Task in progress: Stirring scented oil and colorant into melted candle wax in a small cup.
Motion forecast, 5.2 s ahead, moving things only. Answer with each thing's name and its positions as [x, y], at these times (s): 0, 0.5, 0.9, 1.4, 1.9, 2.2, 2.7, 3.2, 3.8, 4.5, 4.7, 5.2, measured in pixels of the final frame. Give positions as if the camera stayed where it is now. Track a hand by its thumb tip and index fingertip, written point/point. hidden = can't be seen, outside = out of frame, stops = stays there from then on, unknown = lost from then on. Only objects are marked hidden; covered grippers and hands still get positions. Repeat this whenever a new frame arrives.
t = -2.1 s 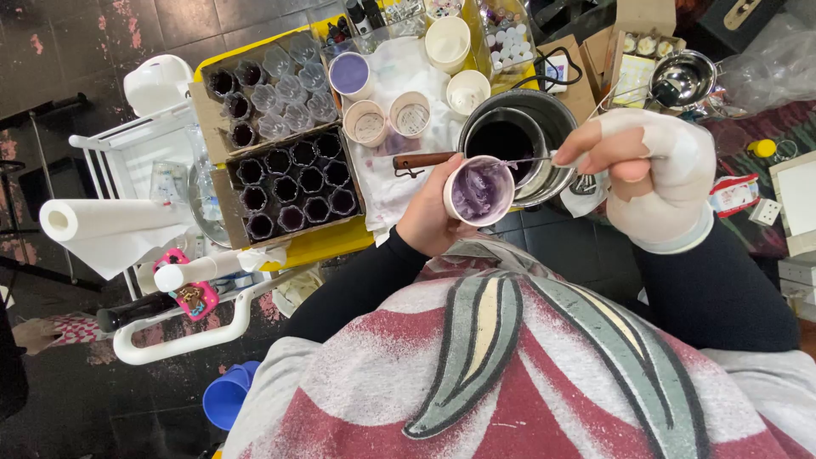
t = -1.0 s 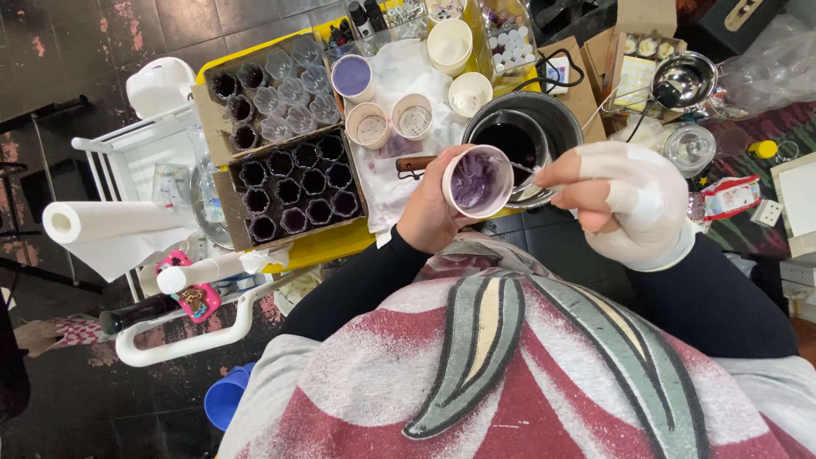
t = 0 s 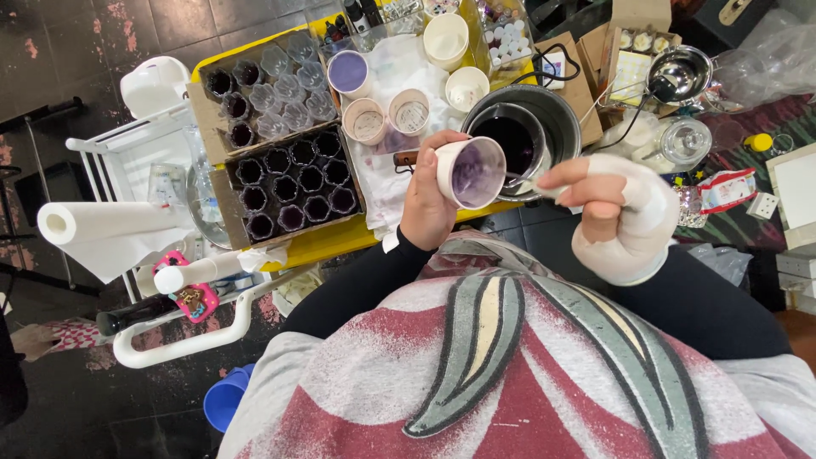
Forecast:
white paper cup with purple wax residue: [471, 172] [467, 170] [470, 172] [468, 179] [470, 185] [474, 180] [473, 183] [475, 178] [478, 183] [478, 181] [483, 192] [472, 195]
thin metal spatula with white grip: [533, 182] [542, 180] [527, 194] [483, 197] [490, 223] [468, 223] [491, 226] [475, 237] [505, 210] [506, 227] [523, 201] [514, 232]
left hand: [426, 150]/[460, 137] [421, 150]/[457, 138] [436, 156]/[463, 133] [433, 137]/[470, 143] [435, 135]/[475, 151] [432, 136]/[472, 148] [436, 134]/[473, 149] [435, 135]/[470, 149] [443, 137]/[478, 152] [440, 143]/[480, 154] [453, 146]/[496, 162] [462, 158]/[490, 171]
right hand: [586, 195]/[575, 196] [620, 196]/[587, 196] [559, 205]/[558, 207] [486, 259]/[487, 233] [531, 290]/[521, 269] [495, 292]/[484, 273] [542, 293]/[522, 269] [516, 321]/[510, 285] [558, 271]/[543, 247] [548, 300]/[537, 265] [598, 248]/[577, 228] [566, 298]/[553, 266]

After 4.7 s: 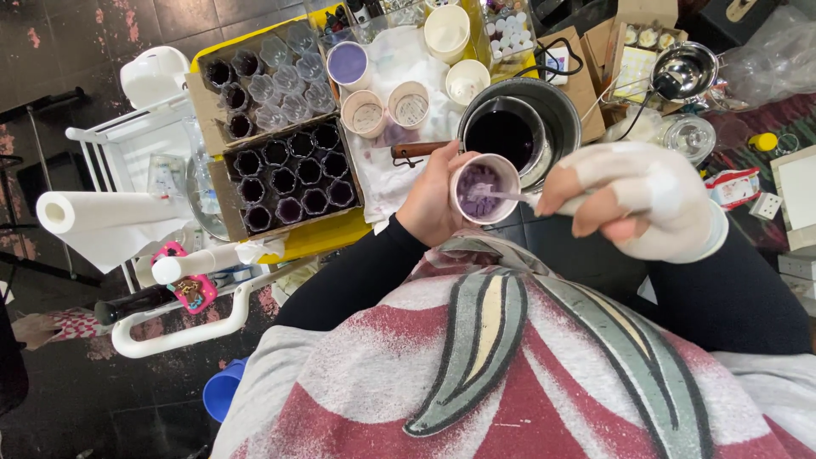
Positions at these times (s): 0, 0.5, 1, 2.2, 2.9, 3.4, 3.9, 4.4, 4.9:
white paper cup with purple wax residue: [485, 189] [473, 192] [476, 191] [489, 147] [510, 130] [496, 129] [464, 130] [432, 157] [421, 179]
thin metal spatula with white grip: [528, 199] [517, 230] [521, 193] [552, 146] [565, 148] [532, 163] [540, 133] [540, 135] [533, 137]
left hand: [454, 142]/[498, 158] [464, 154]/[492, 167] [466, 156]/[498, 177] [471, 126]/[484, 117] [517, 129]/[519, 99] [484, 115]/[492, 87] [445, 115]/[455, 92] [400, 148]/[421, 126] [379, 171]/[406, 147]
right hand: [605, 248]/[582, 227] [569, 298]/[557, 265] [550, 253]/[548, 228] [621, 120]/[595, 134] [616, 139]/[589, 149] [552, 175]/[540, 167] [568, 121]/[557, 118] [573, 116]/[558, 110] [565, 110]/[552, 104]

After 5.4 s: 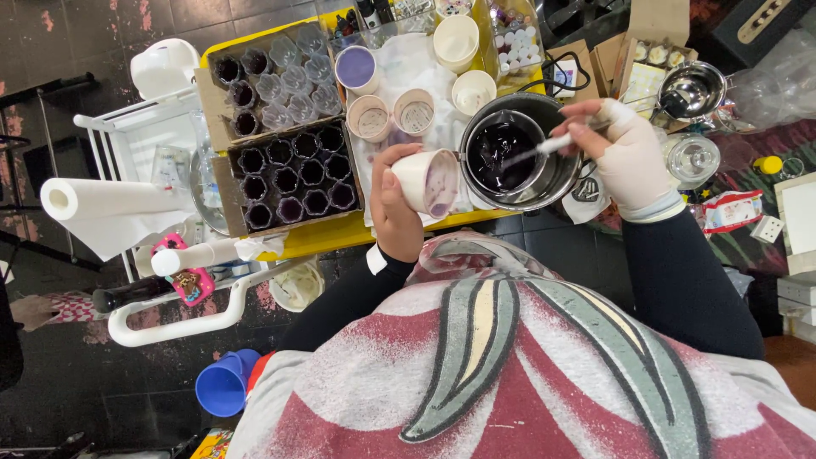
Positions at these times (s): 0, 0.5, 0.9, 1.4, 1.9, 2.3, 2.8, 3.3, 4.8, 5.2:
white paper cup with purple wax residue: [426, 182] [427, 181] [425, 181] [427, 182] [428, 182] [430, 180] [445, 177] [443, 175] [438, 175] [435, 176]
thin metal spatula with white grip: [542, 148] [541, 127] [539, 134] [537, 136] [540, 130] [563, 140] [573, 146] [593, 145] [570, 123] [604, 114]
left hand: [384, 173]/[413, 151] [389, 171]/[414, 149] [387, 171]/[414, 149] [391, 172]/[416, 150] [393, 173]/[417, 152] [395, 169]/[419, 148] [408, 166]/[432, 145] [407, 163]/[432, 144] [400, 164]/[426, 143] [399, 165]/[424, 144]
right hand: [574, 127]/[566, 112] [569, 97]/[565, 87] [560, 91]/[547, 92] [561, 91]/[549, 103] [569, 95]/[556, 102] [608, 126]/[602, 127] [615, 133]/[607, 129] [647, 128]/[642, 129] [615, 85]/[605, 73] [666, 72]/[651, 67]

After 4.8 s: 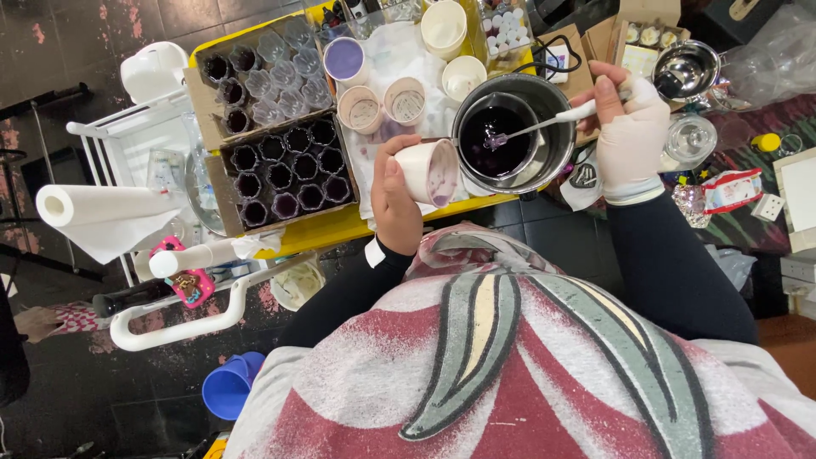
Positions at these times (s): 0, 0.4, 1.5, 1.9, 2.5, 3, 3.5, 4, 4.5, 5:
white paper cup with purple wax residue: [427, 172] [424, 173] [427, 174] [429, 174] [431, 173] [442, 159] [474, 162] [466, 177] [463, 173] [469, 167]
thin metal spatula with white grip: [560, 117] [593, 108] [589, 118] [555, 127] [585, 126] [596, 112] [548, 189] [525, 194] [524, 188] [483, 208]
left hand: [389, 161]/[414, 140] [387, 163]/[412, 141] [390, 164]/[413, 143] [391, 163]/[416, 142] [394, 163]/[419, 142] [404, 149]/[431, 130] [431, 126]/[475, 123] [430, 127]/[480, 144] [431, 135]/[469, 132] [428, 126]/[462, 130]
right hand: [603, 78]/[593, 66] [653, 64]/[639, 59] [623, 114]/[628, 100] [584, 114]/[591, 91] [610, 107]/[622, 88] [627, 110]/[665, 79] [580, 220]/[587, 227] [565, 273]/[550, 242] [565, 217]/[572, 220] [516, 263]/[509, 251]

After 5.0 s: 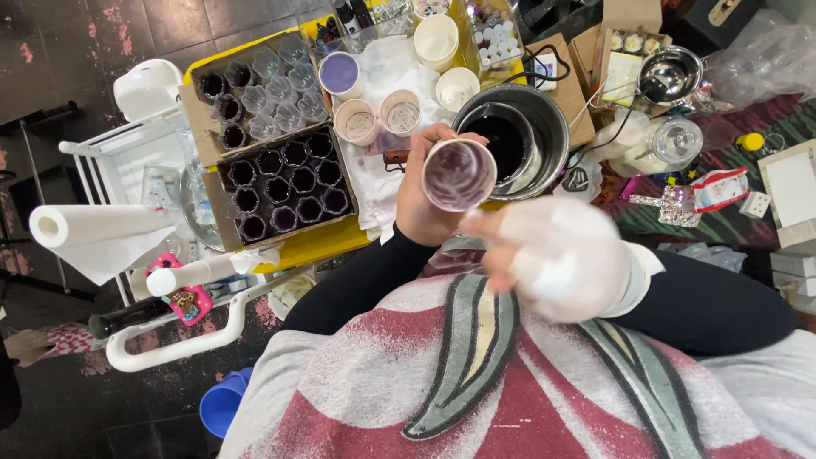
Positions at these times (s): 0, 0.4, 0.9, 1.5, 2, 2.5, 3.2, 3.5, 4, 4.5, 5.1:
white paper cup with purple wax residue: [459, 175] [453, 183] [428, 179] [442, 171] [439, 176] [430, 185] [430, 183] [428, 177] [431, 180] [433, 189] [434, 198]
thin metal spatula with white grip: [472, 217] [466, 222] [475, 215] [465, 213] [449, 243] [455, 219] [450, 222] [443, 257] [451, 239] [446, 226] [465, 242]
left hand: [416, 135]/[450, 138] [416, 139]/[450, 147] [399, 135]/[426, 143] [390, 137]/[429, 134] [388, 140]/[431, 140] [393, 142]/[428, 150] [390, 141]/[422, 148] [384, 141]/[418, 145] [391, 143]/[423, 147] [404, 142]/[434, 155] [412, 146]/[443, 163]
right hand: [506, 270]/[498, 259] [484, 302]/[490, 272] [508, 242]/[512, 244] [487, 295]/[501, 263] [481, 330]/[472, 300] [471, 298]/[479, 270] [473, 304]/[473, 276] [491, 334]/[470, 312] [492, 318]/[476, 293] [490, 290]/[491, 270] [519, 299]/[501, 286]

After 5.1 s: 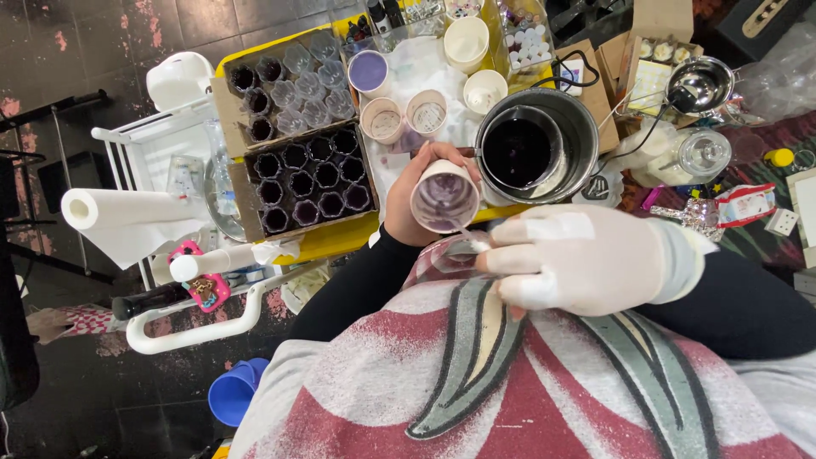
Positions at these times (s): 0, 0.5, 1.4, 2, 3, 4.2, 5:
white paper cup with purple wax residue: [445, 198] [450, 190] [461, 195] [453, 191] [452, 192] [451, 188] [463, 190]
thin metal spatula with white grip: [476, 244] [494, 215] [504, 209] [510, 220] [514, 212] [518, 197] [512, 216]
left hand: [425, 144]/[455, 162] [402, 137]/[458, 156] [401, 144]/[466, 160] [397, 143]/[457, 159] [399, 143]/[458, 160] [401, 147]/[450, 157] [412, 140]/[466, 162]
right hand: [528, 302]/[510, 289] [548, 291]/[548, 258] [549, 280]/[558, 256] [557, 290]/[559, 256] [551, 267]/[559, 243] [553, 245]/[562, 234] [547, 296]/[559, 260]

